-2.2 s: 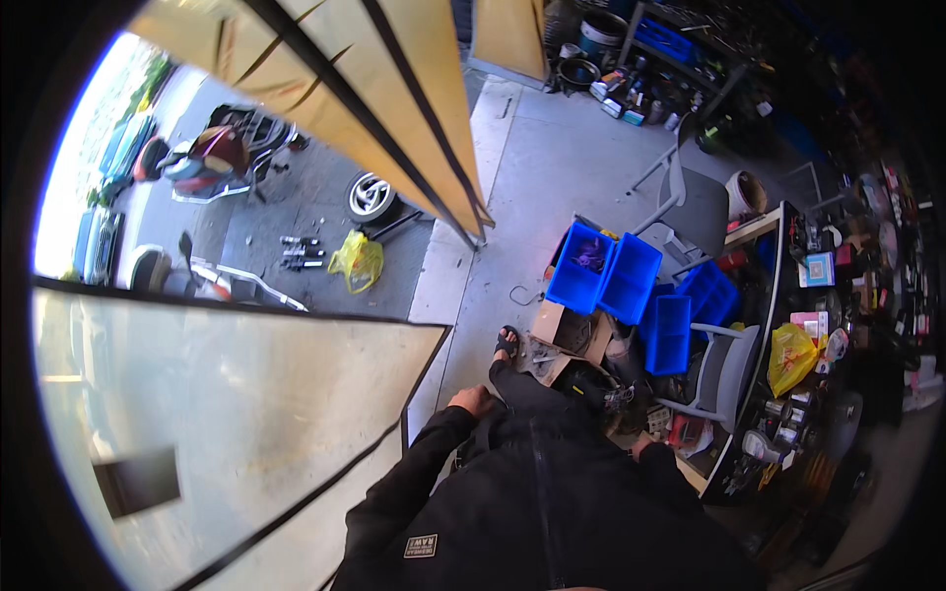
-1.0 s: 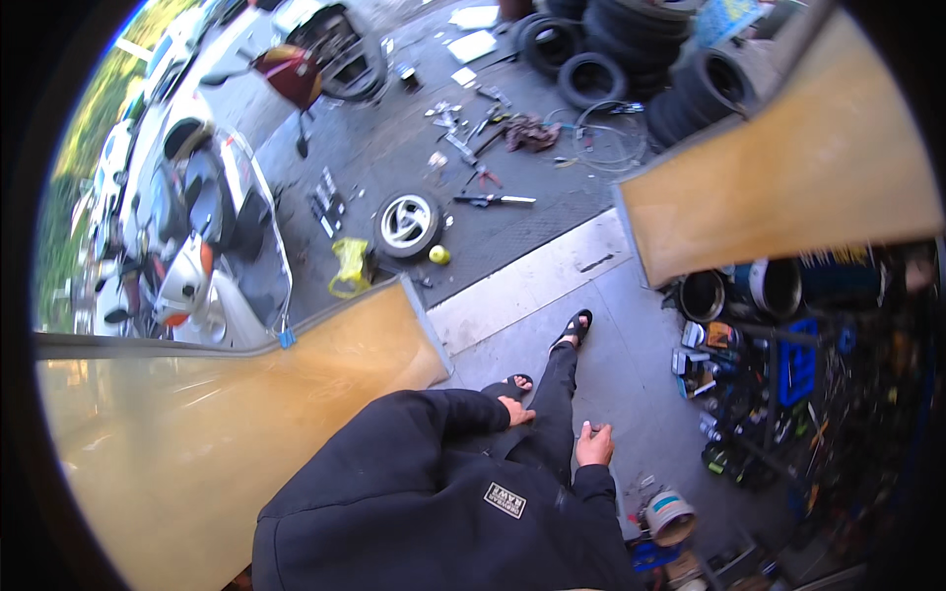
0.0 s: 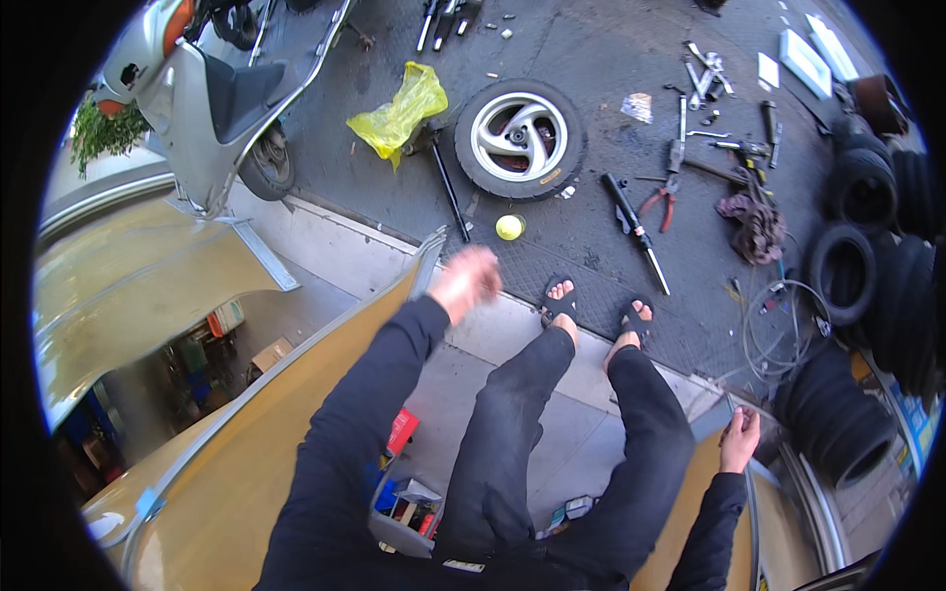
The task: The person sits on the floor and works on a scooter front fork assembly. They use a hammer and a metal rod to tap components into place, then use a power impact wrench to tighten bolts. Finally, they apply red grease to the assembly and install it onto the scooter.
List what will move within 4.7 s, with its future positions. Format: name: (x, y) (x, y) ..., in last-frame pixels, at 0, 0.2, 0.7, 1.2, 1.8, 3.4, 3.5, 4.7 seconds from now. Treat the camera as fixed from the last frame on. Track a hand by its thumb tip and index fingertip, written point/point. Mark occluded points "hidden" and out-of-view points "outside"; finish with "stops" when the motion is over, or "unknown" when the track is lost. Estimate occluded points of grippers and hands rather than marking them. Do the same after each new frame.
black steering stem with fork clamp and mud plate: (438, 155) (437, 157) (428, 146) (444, 137) (620, 159) (586, 260) (587, 260) (618, 257)
black and chrome fork leg: (636, 230) (636, 230) (636, 230) (636, 230) (636, 230) (651, 224) (656, 223) (671, 205)
left hand: (489, 258)/(493, 268) (458, 204)/(452, 206) (458, 188)/(455, 191) (493, 183)/(489, 189) (591, 253)/(586, 248) (519, 267)/(524, 259) (526, 265)/(530, 256) (617, 234)/(617, 222)
right hand: (738, 410)/(735, 414) (708, 341)/(712, 337) (691, 279)/(695, 272) (676, 245)/(677, 232) (663, 212)/(672, 184) (679, 277)/(687, 259) (684, 274)/(692, 258) (689, 196)/(686, 195)

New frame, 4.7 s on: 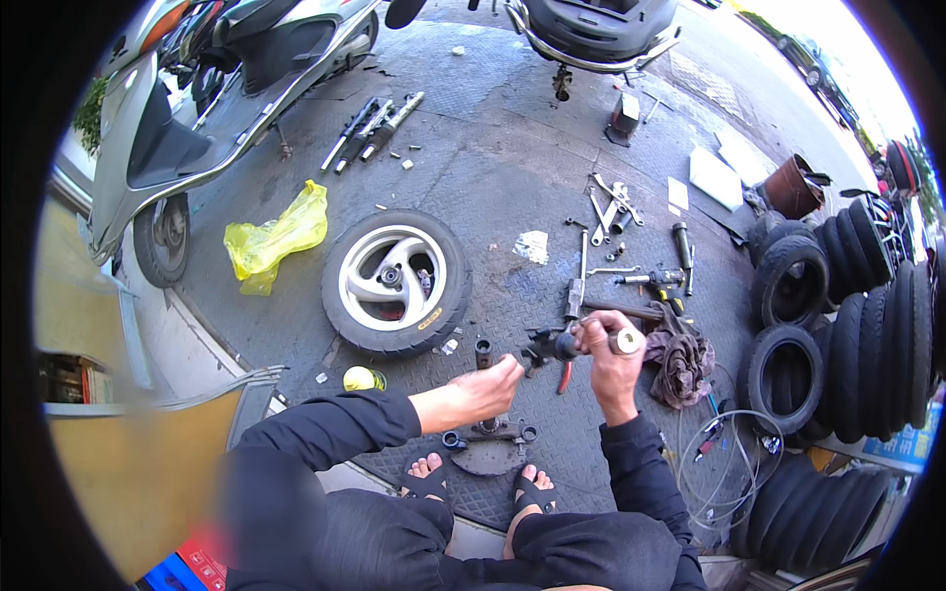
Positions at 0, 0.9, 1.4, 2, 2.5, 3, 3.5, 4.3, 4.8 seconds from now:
black steering stem with fork clamp and mud plate: (486, 417) (486, 417) (486, 417) (486, 417) (486, 417) (486, 417) (502, 434) (452, 393) (446, 401)
black and chrome fork leg: (565, 344) (595, 403) (603, 386) (620, 402) (635, 422) (645, 431) (606, 444) (562, 476) (581, 470)
left hand: (494, 393)/(494, 376) (512, 459)/(521, 451) (494, 480)/(507, 472) (480, 481)/(488, 475) (473, 480)/(482, 474) (465, 472)/(472, 464) (513, 448)/(517, 425) (418, 334)/(422, 332) (410, 347)/(407, 349)
right hand: (588, 322)/(585, 322) (600, 374)/(603, 368) (610, 351)/(607, 346) (649, 373)/(642, 359) (679, 407)/(668, 397) (666, 386)/(658, 383) (583, 399)/(591, 407) (541, 439)/(545, 431) (546, 441)/(558, 429)

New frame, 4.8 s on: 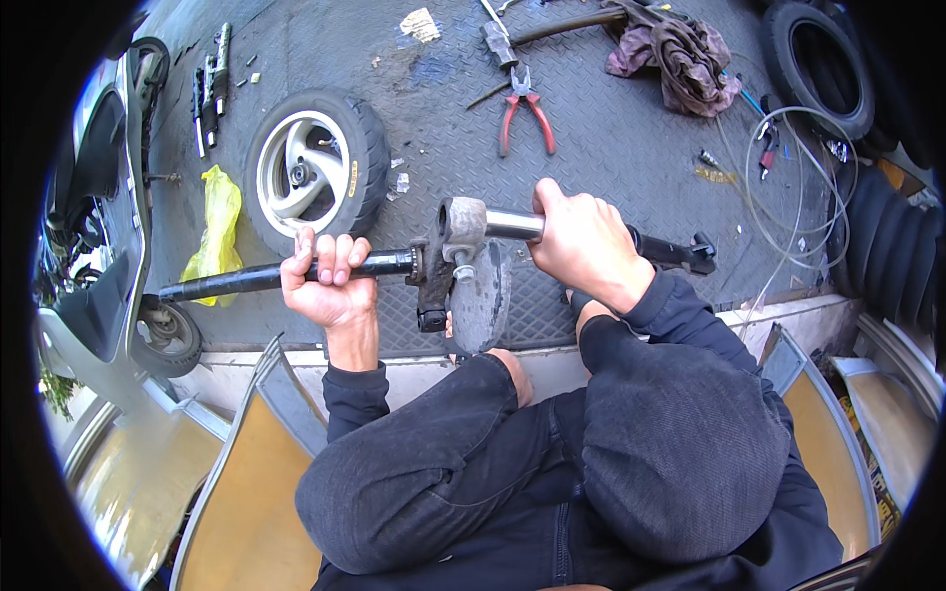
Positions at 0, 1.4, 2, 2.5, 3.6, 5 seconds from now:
black steering stem with fork clamp and mud plate: (393, 263) (393, 296) (394, 298) (403, 311) (407, 294) (368, 181)
black and chrome fork leg: (621, 241) (618, 266) (610, 303) (527, 307) (549, 272) (575, 189)
left hand: (304, 249)/(306, 251) (302, 281)/(299, 286) (304, 285)/(301, 289) (313, 287)/(311, 290) (313, 267)/(311, 276) (295, 260)/(259, 254)
right hand: (544, 233)/(551, 209) (550, 271)/(545, 256) (551, 313)/(548, 316) (552, 315)/(558, 312) (561, 289)/(555, 285) (541, 208)/(553, 179)

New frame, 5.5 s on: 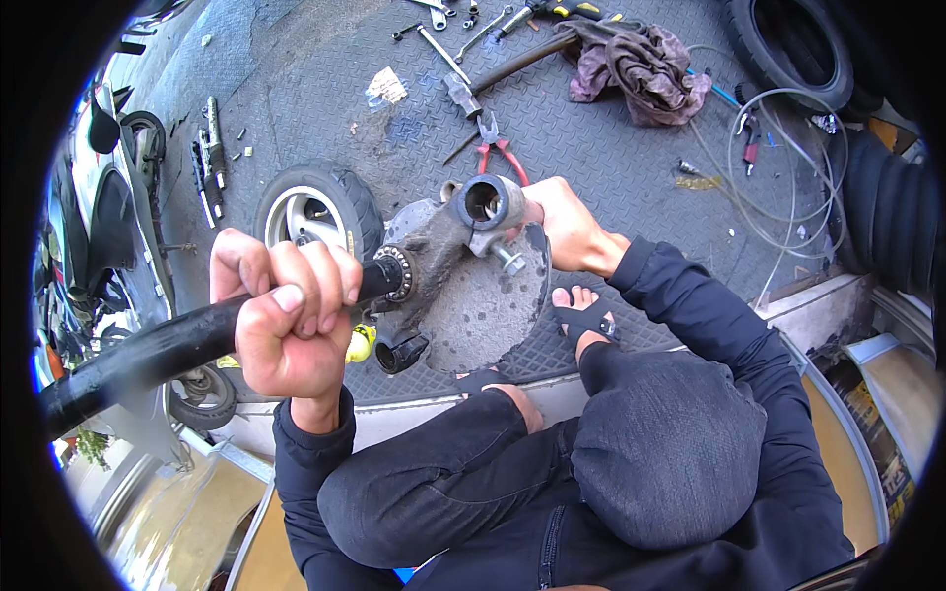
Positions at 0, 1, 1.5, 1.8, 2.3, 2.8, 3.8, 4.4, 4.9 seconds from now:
black steering stem with fork clamp and mud plate: (378, 278) (348, 291) (351, 339) (372, 350) (360, 365) (341, 366) (290, 363) (259, 332) (298, 344)
black and chrome fork leg: (525, 211) (527, 229) (538, 271) (526, 294) (482, 303) (470, 267) (447, 273) (339, 266) (404, 307)
wooden-handled hammer: (503, 71) (503, 71) (503, 71) (503, 71) (503, 71) (503, 71) (498, 75) (503, 60) (522, 96)
left hand: (283, 292)/(262, 285) (260, 277)/(253, 283) (285, 327)/(283, 333) (303, 335)/(299, 341) (284, 360)/(278, 364) (263, 378)/(256, 382) (237, 401)/(219, 395) (226, 302)/(208, 319) (272, 290)/(242, 310)
right hand: (503, 237)/(519, 228) (469, 230)/(485, 220) (468, 279)/(478, 270) (489, 301)/(500, 292) (481, 323)/(497, 319) (467, 284)/(472, 277) (513, 100)/(496, 76) (478, 99)/(507, 82) (512, 249)/(561, 175)

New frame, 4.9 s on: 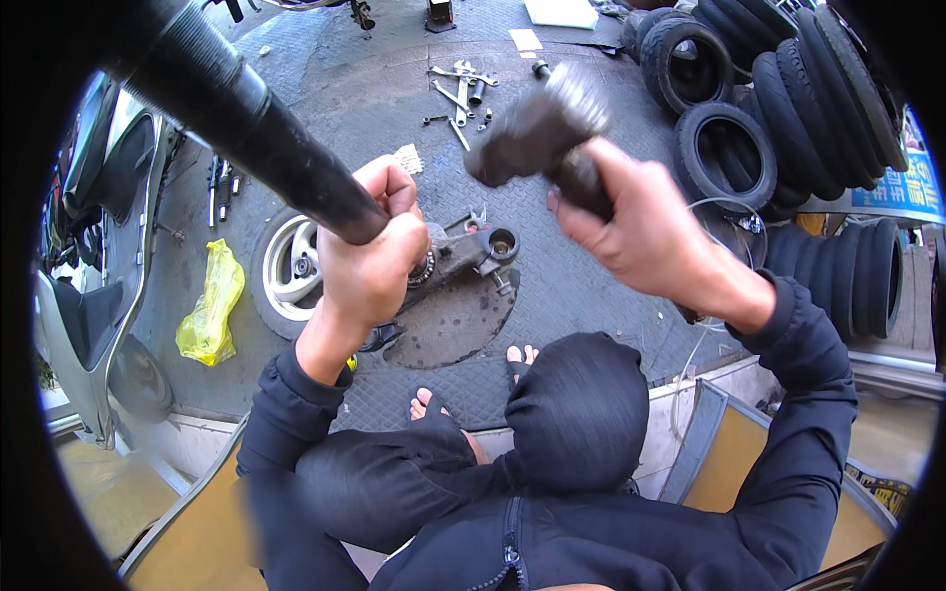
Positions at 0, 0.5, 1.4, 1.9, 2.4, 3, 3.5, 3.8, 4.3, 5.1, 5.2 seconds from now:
black steering stem with fork clamp and mud plate: (414, 260) (409, 277) (409, 284) (344, 275) (294, 322) (300, 345) (302, 351) (306, 342) (339, 336) (335, 325) (334, 327)
black and chrome fork leg: (501, 245) (495, 266) (490, 270) (464, 274) (422, 282) (421, 285) (420, 287) (431, 285) (469, 301) (466, 291) (461, 286)
wooden-handled hammer: (573, 170) (551, 247) (553, 233) (585, 271) (585, 298) stops
left hand: (411, 222)/(391, 222) (404, 244)/(387, 246) (400, 261)/(383, 257) (301, 233)/(290, 238) (239, 294)/(233, 301) (242, 319)/(237, 328) (241, 324)/(237, 335) (246, 323)/(239, 330) (283, 368)/(263, 360) (282, 346)/(265, 337) (275, 338)/(263, 333)
right hand: (555, 230)/(575, 207) (554, 262)/(577, 237) (547, 271)/(570, 249) (562, 272)/(574, 274) (581, 307)/(590, 304) (491, 317)/(495, 281) (524, 301)/(522, 285) (520, 318)/(517, 306) (521, 323)/(522, 310) (521, 317)/(521, 305) (515, 315)/(515, 302)

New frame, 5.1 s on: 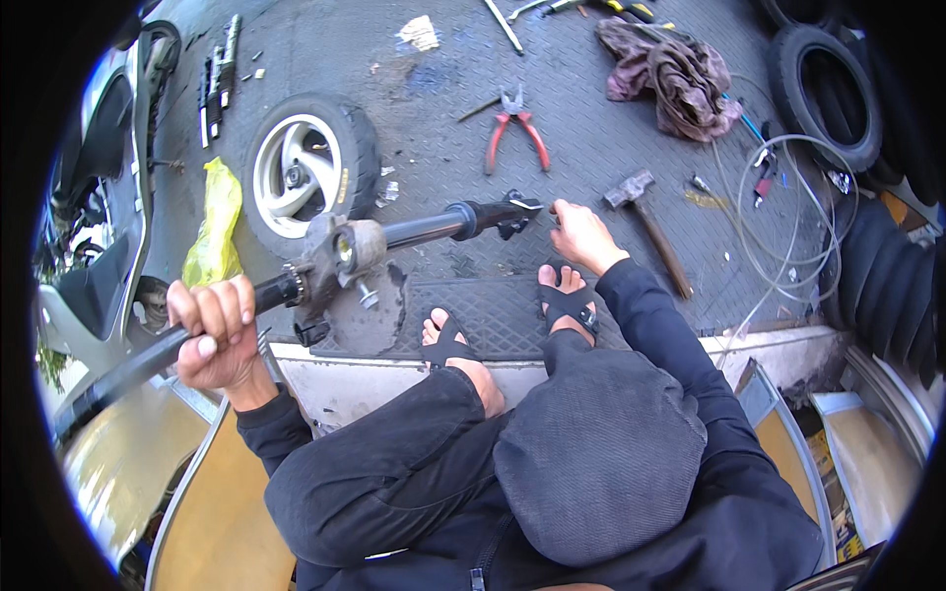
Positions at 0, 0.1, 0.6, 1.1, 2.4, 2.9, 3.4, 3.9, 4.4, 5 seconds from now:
black steering stem with fork clamp and mud plate: (276, 290) (276, 291) (274, 309) (316, 252) (789, 158) (857, 255) (829, 312) (757, 268) (575, 246) (551, 404)
black and chrome fork leg: (463, 220) (452, 215) (342, 258) (293, 265) (625, 206) (637, 225) (639, 251) (547, 223) (425, 304) (634, 472)
black and chrome fork leg: (203, 100) (203, 100) (203, 100) (203, 100) (203, 100) (203, 100) (208, 101) (144, 135) (310, 246) (459, 269)
small yellow bottle: (341, 282) (341, 282) (341, 282) (341, 282) (274, 282) (258, 281) stops
left hand: (209, 341)/(196, 325) (204, 327)/(197, 318) (236, 278)/(228, 287) (339, 177)/(306, 64) (273, 277)/(259, 278) (238, 192)/(235, 193) (225, 133)/(224, 143) (119, 116)/(112, 134) (282, 179)/(278, 172) (506, 233)/(512, 214)
right hand: (558, 231)/(560, 214) (551, 228)/(552, 211) (517, 166)/(510, 142) unknown

